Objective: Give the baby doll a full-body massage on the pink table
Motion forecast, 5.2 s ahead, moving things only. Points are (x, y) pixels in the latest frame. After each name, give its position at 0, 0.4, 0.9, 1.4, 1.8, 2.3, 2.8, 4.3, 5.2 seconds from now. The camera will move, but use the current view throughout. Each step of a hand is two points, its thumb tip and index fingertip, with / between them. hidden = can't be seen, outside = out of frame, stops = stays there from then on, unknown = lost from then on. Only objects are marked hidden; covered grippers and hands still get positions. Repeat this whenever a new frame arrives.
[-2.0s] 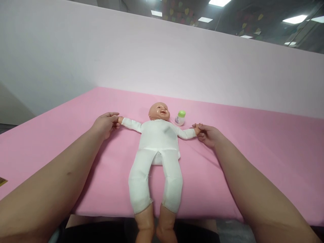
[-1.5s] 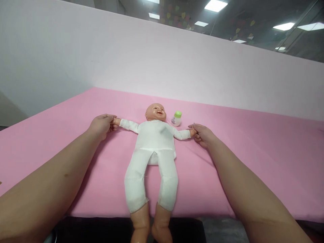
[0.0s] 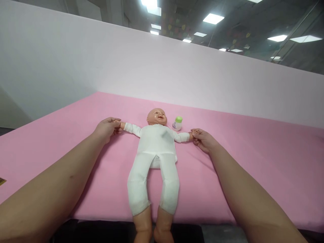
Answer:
left hand: (121, 124)/(120, 121) (119, 124)/(120, 121) (123, 124)/(122, 120) (119, 124)/(121, 121) (121, 124)/(120, 120) (120, 121)/(120, 122) (122, 125)/(121, 120) (120, 122)/(122, 121) (135, 128)/(131, 127)
right hand: (193, 135)/(193, 132) (193, 130)/(193, 133) (194, 135)/(193, 132) (193, 132)/(194, 134) (194, 135)/(192, 132) (192, 131)/(193, 135) (193, 135)/(191, 132) (190, 132)/(190, 135) (182, 135)/(183, 132)

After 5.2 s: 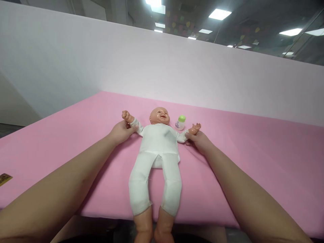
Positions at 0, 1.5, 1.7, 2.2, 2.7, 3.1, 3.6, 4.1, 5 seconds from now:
left hand: (137, 126)/(134, 125) (136, 125)/(135, 125) (135, 126)/(134, 125) (133, 124)/(133, 124) (131, 125)/(134, 125) (143, 128)/(144, 125) (145, 139)/(153, 132) (145, 130)/(146, 126) (130, 118)/(132, 121)
right hand: (185, 134)/(186, 131) (186, 130)/(188, 125) (187, 132)/(188, 131) (190, 132)/(191, 131) (192, 130)/(191, 126) (189, 129)/(187, 123) (176, 147)/(169, 141) (178, 138)/(177, 131) (193, 128)/(197, 123)

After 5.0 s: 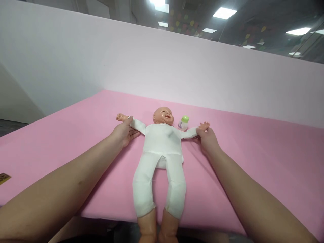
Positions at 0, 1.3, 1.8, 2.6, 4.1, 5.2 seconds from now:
left hand: (133, 117)/(135, 121) (150, 130)/(153, 123) (128, 121)/(125, 120) (152, 132)/(153, 128) (123, 126)/(117, 117) (152, 148)/(165, 142)
right hand: (196, 129)/(201, 124) (185, 135)/(184, 130) (199, 132)/(200, 129) (181, 136)/(181, 129) (197, 132)/(201, 130) (174, 150)/(165, 149)

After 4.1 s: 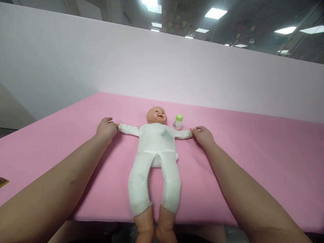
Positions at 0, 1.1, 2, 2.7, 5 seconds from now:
left hand: (119, 127)/(113, 119) (148, 148)/(160, 141) (121, 123)/(114, 118) (122, 122)/(116, 116) (122, 126)/(117, 126)
right hand: (192, 130)/(196, 128) (169, 148)/(160, 148) (192, 130)/(197, 127) (192, 127)/(193, 126) (191, 131)/(198, 127)

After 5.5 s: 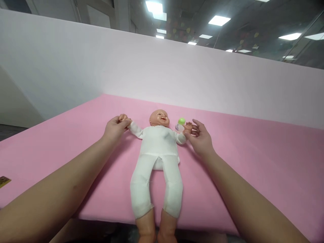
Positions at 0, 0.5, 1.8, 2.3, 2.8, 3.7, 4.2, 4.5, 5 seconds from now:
left hand: (132, 121)/(129, 120) (152, 149)/(162, 144) (125, 128)/(120, 123) (136, 124)/(135, 120) (151, 141)/(157, 143) (120, 127)/(117, 120) (122, 122)/(124, 119) (136, 201)/(144, 174) (150, 237)/(153, 198)
right hand: (186, 132)/(193, 120) (172, 149)/(164, 148) (192, 136)/(196, 135) (192, 130)/(195, 127) (171, 149)/(166, 149) (195, 134)/(198, 130) (194, 134)/(195, 134) (193, 134)/(195, 132) (193, 129)/(192, 132)

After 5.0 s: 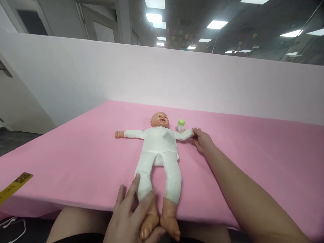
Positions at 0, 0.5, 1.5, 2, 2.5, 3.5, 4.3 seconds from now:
left hand: (152, 227)/(155, 190) (147, 195)/(143, 164) (149, 164)/(147, 143) unknown
right hand: (193, 129)/(192, 132) (179, 134)/(180, 125) (179, 136)/(179, 130) unknown

